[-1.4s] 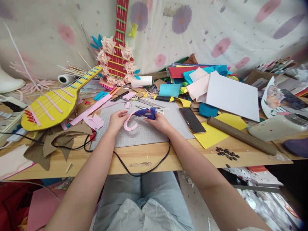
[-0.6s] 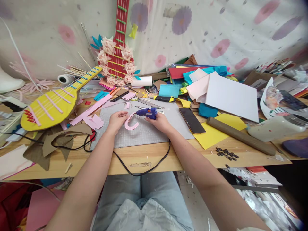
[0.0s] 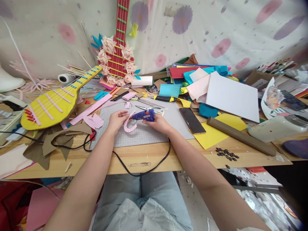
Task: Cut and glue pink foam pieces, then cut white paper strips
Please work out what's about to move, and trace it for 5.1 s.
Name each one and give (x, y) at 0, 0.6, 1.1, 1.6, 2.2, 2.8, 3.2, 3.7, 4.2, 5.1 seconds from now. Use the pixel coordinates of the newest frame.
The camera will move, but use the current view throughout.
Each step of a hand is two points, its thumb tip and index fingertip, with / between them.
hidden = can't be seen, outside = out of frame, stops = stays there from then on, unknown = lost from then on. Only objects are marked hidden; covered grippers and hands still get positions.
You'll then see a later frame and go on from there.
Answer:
blue hot glue gun: (145, 115) (146, 115) (175, 102) (173, 104) stops
curved pink foam piece: (126, 126) (128, 126) (125, 128) (125, 127) (125, 129) (124, 131) (125, 131) (126, 127) (134, 120) (131, 123)
left hand: (131, 116)/(129, 112) (132, 116)/(129, 112) (132, 117)/(131, 112) (134, 116)/(130, 113) (135, 118)/(128, 114) (137, 119)/(130, 113) (137, 122)/(132, 112) (137, 118)/(134, 113) (138, 125)/(135, 110) (135, 118)/(135, 118)
right hand: (143, 122)/(143, 118) (146, 122)/(146, 121) (170, 106)/(173, 107) (159, 117)/(165, 120) (137, 115)/(140, 111) (135, 116)/(138, 115) (134, 118)/(137, 114) (136, 114)/(140, 112) (142, 108)/(145, 110) (140, 110)/(145, 109)

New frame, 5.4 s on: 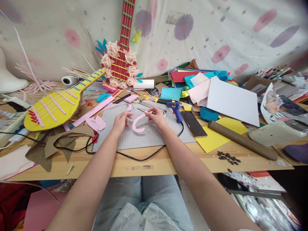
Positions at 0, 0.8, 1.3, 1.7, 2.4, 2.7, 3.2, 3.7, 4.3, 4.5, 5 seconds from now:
blue hot glue gun: (176, 108) (176, 108) (176, 108) (176, 108) (176, 108) (176, 108) (176, 108) (176, 108) (151, 115) stops
curved pink foam piece: (134, 123) (134, 126) (130, 109) (134, 111) (132, 112) (132, 117) (133, 124) (133, 121) stops
left hand: (129, 112)/(131, 116) (140, 120)/(135, 124) (131, 114)/(129, 117) (134, 115)/(133, 117) (132, 116)/(132, 117) (129, 117)/(130, 114) (137, 119)/(135, 120) (133, 114)/(131, 116) stops
right hand: (144, 112)/(148, 112) (145, 110)/(147, 112) (149, 106)/(149, 107) (135, 120)/(139, 113) (139, 118)/(139, 118) (141, 118)/(139, 118) (145, 116)/(140, 108) (173, 114)/(178, 113) (149, 121)/(151, 123) (148, 121)/(151, 122) (147, 122)/(148, 121)

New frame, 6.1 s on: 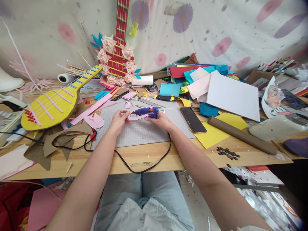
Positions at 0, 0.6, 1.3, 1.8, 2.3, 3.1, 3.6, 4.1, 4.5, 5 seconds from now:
blue hot glue gun: (148, 112) (149, 112) (177, 99) (176, 100) (172, 104) stops
curved pink foam piece: (130, 117) (131, 117) (129, 114) (123, 112) (133, 115) (139, 111) stops
left hand: (130, 112)/(128, 112) (131, 112)/(128, 112) (130, 114)/(130, 114) (127, 113)/(128, 112) (131, 115)/(132, 114) (140, 117)/(139, 116) (140, 115)/(138, 118) stops
right hand: (145, 118)/(145, 116) (146, 118)/(147, 116) (171, 103)/(173, 104) (171, 106)/(175, 101) (166, 103)/(167, 96) (140, 118)/(142, 118) (137, 117)/(141, 118) (152, 104)/(155, 112) (138, 116)/(145, 112) (154, 106)/(158, 105)

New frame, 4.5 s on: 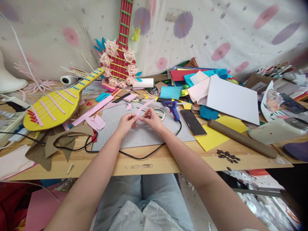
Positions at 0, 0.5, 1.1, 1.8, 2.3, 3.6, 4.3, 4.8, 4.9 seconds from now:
curved pink foam piece: (139, 112) (138, 113) (137, 112) (135, 111) (135, 110) (122, 112) (128, 113) (126, 109) (126, 109)
left hand: (141, 116)/(138, 118) (141, 116)/(138, 119) (141, 117)/(138, 118) (143, 119)/(139, 118) (143, 118)/(140, 120) (115, 113)/(114, 116) (134, 111)/(134, 117) (150, 110)/(152, 111) (149, 110)/(151, 111)
right hand: (139, 118)/(146, 114) (155, 108)/(159, 107) (141, 118)/(144, 122) (141, 119)/(144, 122) (141, 119)/(144, 122) (153, 109)/(155, 116) (151, 111)/(154, 120) (149, 111)/(148, 118) (149, 111)/(148, 117)

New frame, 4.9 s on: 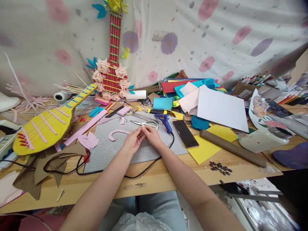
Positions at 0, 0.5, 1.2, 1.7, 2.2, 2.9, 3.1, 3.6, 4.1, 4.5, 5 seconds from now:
curved pink foam piece: (116, 132) (116, 132) (116, 132) (116, 132) (116, 132) (116, 132) (116, 132) (116, 132) (112, 130) (116, 126) (122, 117)
left hand: (141, 127)/(143, 127) (136, 123)/(136, 128) (123, 119)/(123, 128) (128, 120)/(125, 127) (121, 120)/(118, 125) (123, 118)/(119, 126) (133, 118)/(131, 121) (124, 119)/(127, 118) (100, 117)/(99, 114) (101, 115)/(100, 109) (107, 118)/(109, 118)
right hand: (141, 127)/(141, 132) (136, 124)/(137, 128) (133, 122)/(135, 127) (137, 122)/(139, 123) (143, 105)/(149, 110) (133, 106)/(136, 101) (132, 118)/(132, 113) (143, 121)/(140, 119) (125, 136)/(127, 128) (129, 126)/(128, 121) (138, 101)/(138, 98)

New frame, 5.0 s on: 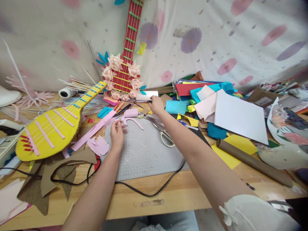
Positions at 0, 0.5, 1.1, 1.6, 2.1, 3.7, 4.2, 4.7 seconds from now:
white paper roll: (147, 96) (147, 97) (149, 107) (143, 130) (153, 136) (163, 121) (150, 102) (153, 99)
white paper sheet: hidden hidden hidden (131, 139) (136, 138) (93, 132) (110, 123) (112, 128)
left hand: (120, 122)/(121, 121) (115, 118)/(120, 119) (123, 123)/(117, 117) (136, 130)/(138, 129) (135, 133)/(137, 135) (86, 126)/(88, 133) (105, 126)/(107, 124) (107, 129)/(106, 124)
right hand: (151, 103)/(150, 100) (152, 100)/(153, 93) (154, 113)/(159, 112) (152, 134)/(145, 135) (153, 129)/(148, 130) (157, 118)/(158, 115) (149, 103)/(150, 93) (153, 96)/(160, 89)

